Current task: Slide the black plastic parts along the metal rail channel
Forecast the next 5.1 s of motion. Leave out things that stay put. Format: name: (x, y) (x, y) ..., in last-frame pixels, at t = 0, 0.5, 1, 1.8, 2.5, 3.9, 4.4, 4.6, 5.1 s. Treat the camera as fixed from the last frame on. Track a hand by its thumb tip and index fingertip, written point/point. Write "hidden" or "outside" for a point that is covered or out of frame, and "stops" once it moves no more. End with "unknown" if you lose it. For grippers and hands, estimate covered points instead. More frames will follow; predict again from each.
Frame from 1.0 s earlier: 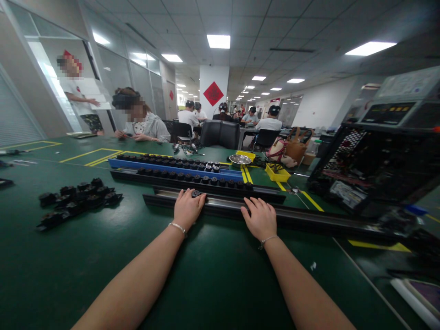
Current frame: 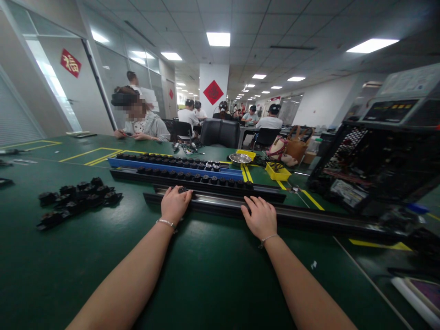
black plastic socket part: (183, 190) (176, 189) (169, 187) (160, 186) (154, 185) (147, 183) (86, 188) (64, 196) hidden
left hand: (190, 193)/(192, 194) (183, 193)/(185, 193) (176, 190)/(178, 190) (167, 185)/(169, 188) (161, 183)/(160, 188) (154, 182)/(152, 186) (104, 185)/(95, 188) (85, 193)/(79, 191) (112, 177)/(109, 172)

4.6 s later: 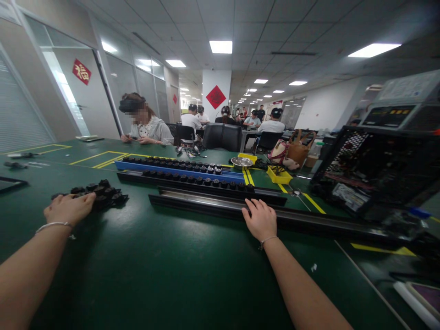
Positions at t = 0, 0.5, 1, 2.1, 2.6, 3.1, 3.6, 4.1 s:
black metal rail filled with sockets: (203, 185) (203, 185) (201, 184) (214, 175) (250, 226) (250, 224) (245, 211) (247, 211)
empty black metal rail: (256, 212) (256, 212) (256, 212) (256, 212) (256, 212) (257, 208) (255, 196) (255, 196)
black plastic socket part: hidden hidden hidden hidden (193, 214) (200, 213) (194, 198) (193, 198)
left hand: (95, 194)/(89, 192) (119, 179)/(117, 174) (153, 183)/(155, 178) (154, 169)/(152, 168) (181, 224)/(183, 223) (188, 219)/(191, 219) (184, 205)/(181, 197) (191, 201)/(175, 188)
right hand: (245, 208)/(246, 200) (257, 198)/(258, 194) (261, 198)/(261, 195) (314, 197)/(310, 198) (383, 235)/(382, 236) (372, 251)/(370, 252) (339, 236)/(335, 234) (339, 227)/(349, 223)

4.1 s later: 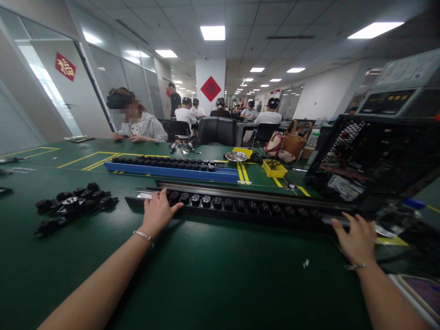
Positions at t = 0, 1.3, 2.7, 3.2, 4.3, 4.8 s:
black plastic socket part: (174, 197) (199, 198) (195, 198) (190, 198) (183, 196) (180, 197)
black plastic socket part: (184, 198) (210, 201) stops
left hand: (181, 202)/(165, 188) (199, 214)/(199, 197) (198, 215)/(199, 201) (195, 213)/(195, 201) (189, 212)/(187, 200) (190, 210)/(187, 198)

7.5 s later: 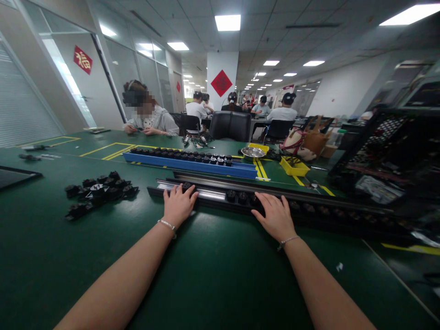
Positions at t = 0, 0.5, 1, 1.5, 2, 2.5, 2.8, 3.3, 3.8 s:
black plastic socket part: (187, 187) (183, 186) (180, 185) (176, 185) (172, 185) (168, 183) (166, 184) (165, 183) (161, 183)
left hand: (197, 194)/(194, 186) (193, 192)/(189, 185) (189, 191)/(186, 185) (186, 190)/(183, 184) (182, 189)/(179, 183) (178, 187)/(175, 182) (176, 186)/(173, 182) (173, 185)/(171, 182) (170, 184)/(168, 182)

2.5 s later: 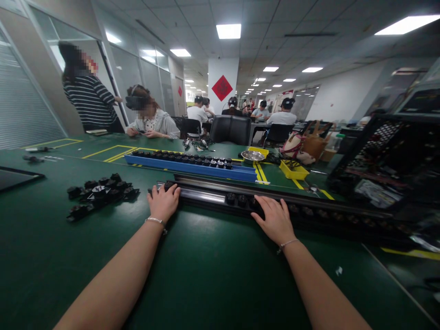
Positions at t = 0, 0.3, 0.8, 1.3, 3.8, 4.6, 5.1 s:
black plastic socket part: (169, 186) (167, 186) (166, 186) (162, 185) (127, 186) (119, 182) (119, 182)
left hand: (179, 190)/(175, 185) (177, 189)/(173, 184) (173, 187)/(172, 185) (170, 186)/(169, 184) (133, 185)/(125, 187) (154, 178)/(151, 170) (236, 202)/(239, 196)

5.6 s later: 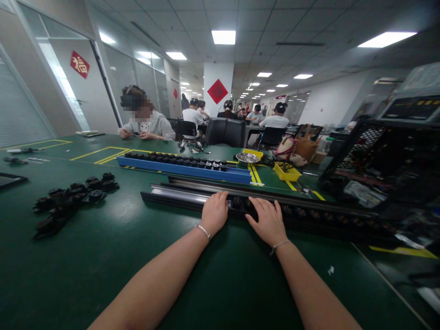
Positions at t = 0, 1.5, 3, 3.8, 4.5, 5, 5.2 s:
black plastic socket part: (221, 196) (219, 197) (214, 196) (212, 196) (209, 195) stops
left hand: (226, 201)/(229, 194) (230, 209)/(228, 200) (225, 206)/(221, 199) (224, 203)/(220, 200) (221, 202)/(217, 200) stops

